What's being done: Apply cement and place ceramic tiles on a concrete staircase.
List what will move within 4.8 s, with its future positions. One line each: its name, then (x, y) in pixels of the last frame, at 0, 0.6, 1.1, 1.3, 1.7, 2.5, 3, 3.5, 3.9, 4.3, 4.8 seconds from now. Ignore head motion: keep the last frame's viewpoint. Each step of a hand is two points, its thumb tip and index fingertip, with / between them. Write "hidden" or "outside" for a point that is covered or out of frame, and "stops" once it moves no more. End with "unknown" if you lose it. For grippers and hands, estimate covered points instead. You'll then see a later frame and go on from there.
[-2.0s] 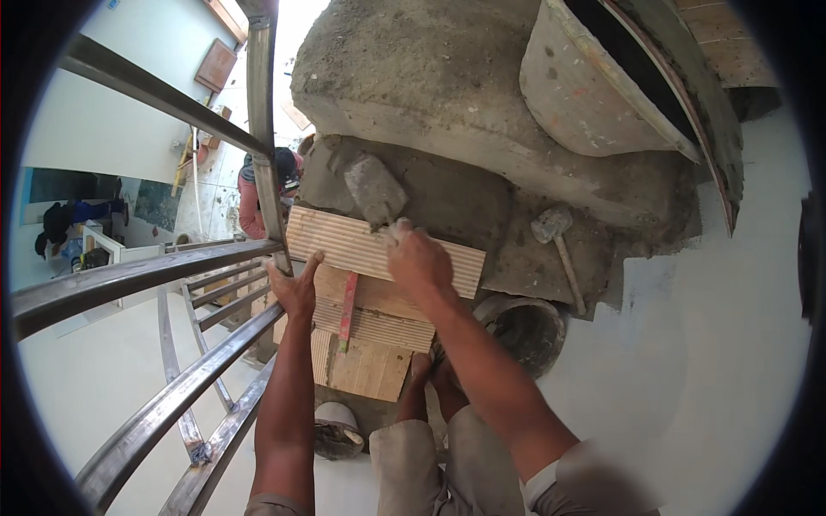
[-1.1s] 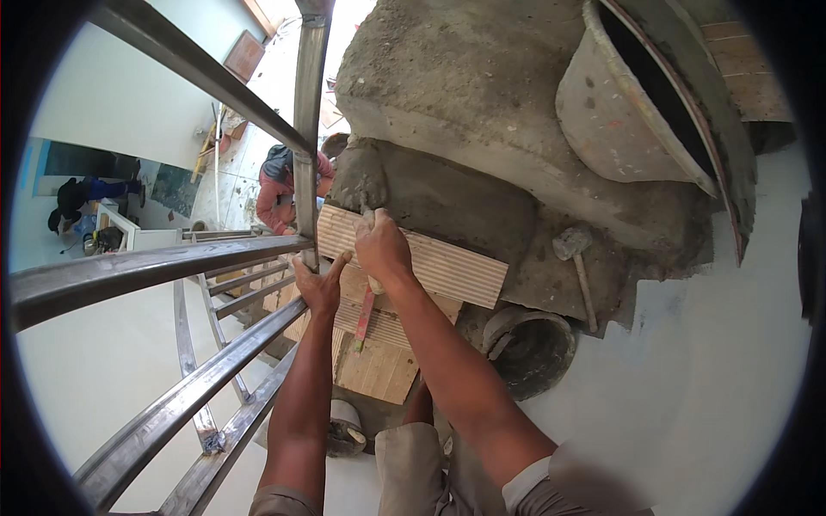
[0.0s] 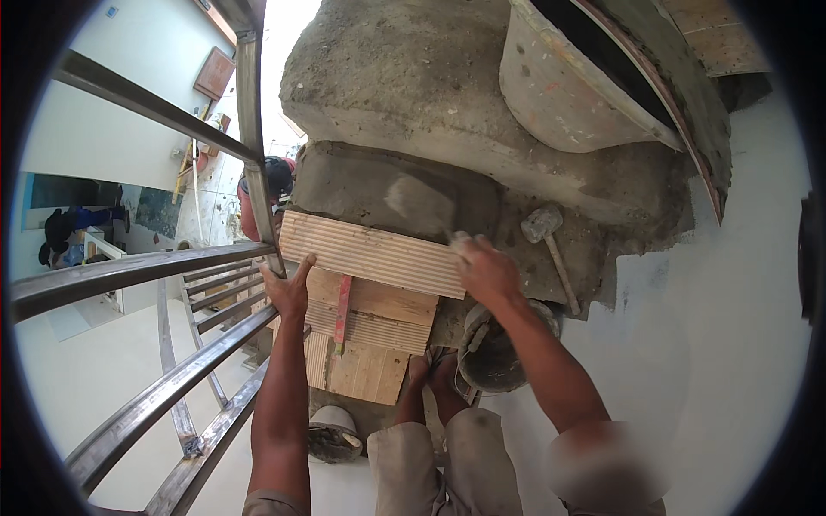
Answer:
steel trowel with wooden handle: (435, 215) (438, 242) (316, 207) (348, 202) (524, 246) (513, 338) (507, 355) stops
left hand: (313, 255)/(281, 258) (317, 257)/(278, 261) (315, 258)/(280, 261) (315, 256)/(282, 262) (312, 255)/(270, 257) (335, 285)/(328, 245) (313, 258)/(322, 229) (312, 251)/(323, 223) (315, 245)/(323, 225) (314, 250)/(323, 229) (384, 399)/(362, 372)
right hand: (458, 258)/(463, 239) (440, 250)/(436, 259) (320, 222)/(330, 225) (360, 235)/(372, 233) (518, 294)/(529, 287) (497, 344)/(508, 332) (461, 294)/(465, 269) (462, 291)/(465, 268) (461, 291)/(466, 270) (461, 297)/(467, 276) (492, 373)/(503, 359)

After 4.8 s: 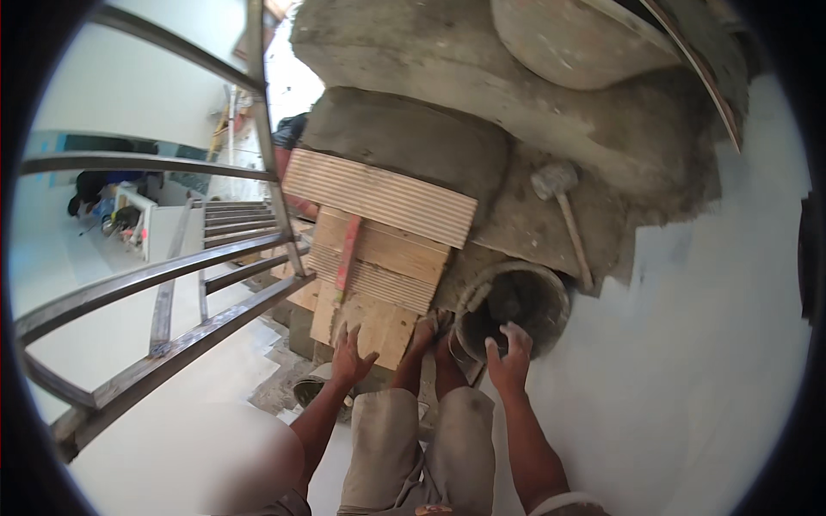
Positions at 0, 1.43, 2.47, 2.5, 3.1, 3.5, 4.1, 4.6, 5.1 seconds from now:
steel trowel with wooden handle: (507, 313) (344, 253) (412, 251) (414, 252) (453, 266) (414, 269) (367, 239) (424, 255) (452, 276)
left hand: (376, 355)/(358, 323) (263, 228)/(252, 212) (261, 232)/(255, 218) stops
right hand: (491, 343)/(504, 329) (376, 275)/(381, 258) (443, 270)/(451, 254) (446, 271)/(455, 256) (482, 285)/(490, 276) (447, 287)/(456, 282) (400, 257)/(407, 242) (452, 283)/(463, 274) (482, 313)/(487, 306)

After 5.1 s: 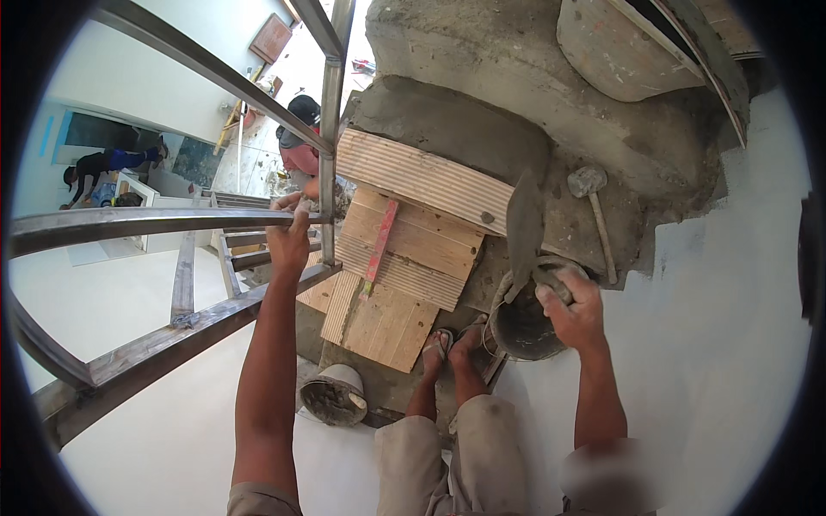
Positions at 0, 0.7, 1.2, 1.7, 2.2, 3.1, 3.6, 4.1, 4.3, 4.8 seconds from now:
steel trowel with wooden handle: (528, 248) (485, 259) (516, 213) (529, 202) (489, 195) (423, 138) (426, 115) (439, 137) (477, 152) (570, 258)
right hand: (543, 290)/(546, 284) (515, 278)/(527, 266) (541, 240)/(553, 230) (555, 229)/(569, 220) (487, 180)/(491, 184) (418, 140)/(419, 153) (416, 134)/(428, 131) (453, 145)/(466, 148) (493, 163)/(503, 157) (572, 301)/(582, 294)

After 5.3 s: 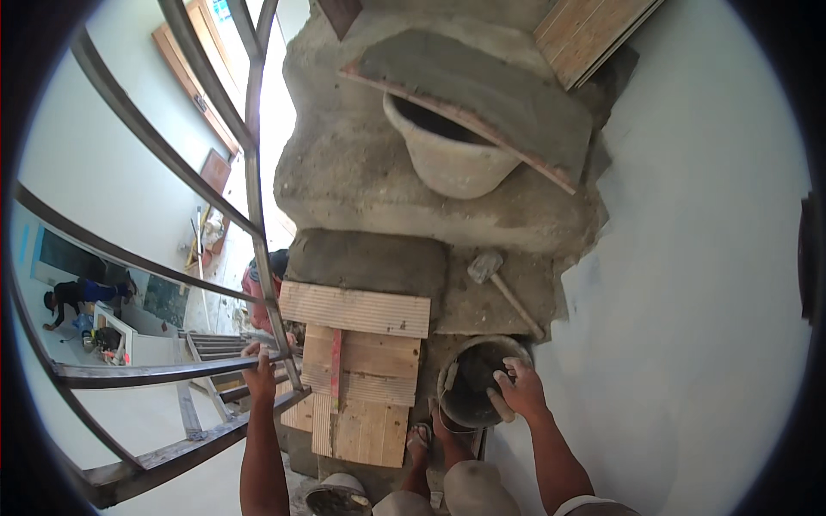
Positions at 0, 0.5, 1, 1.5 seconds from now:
left hand: (266, 351)/(259, 344) (381, 365)/(384, 361) (357, 404)/(347, 390) (382, 507)/(361, 488)
right hand: (502, 376)/(510, 364) (560, 286)/(557, 285) (492, 325)/(495, 314) (486, 400)/(489, 396)

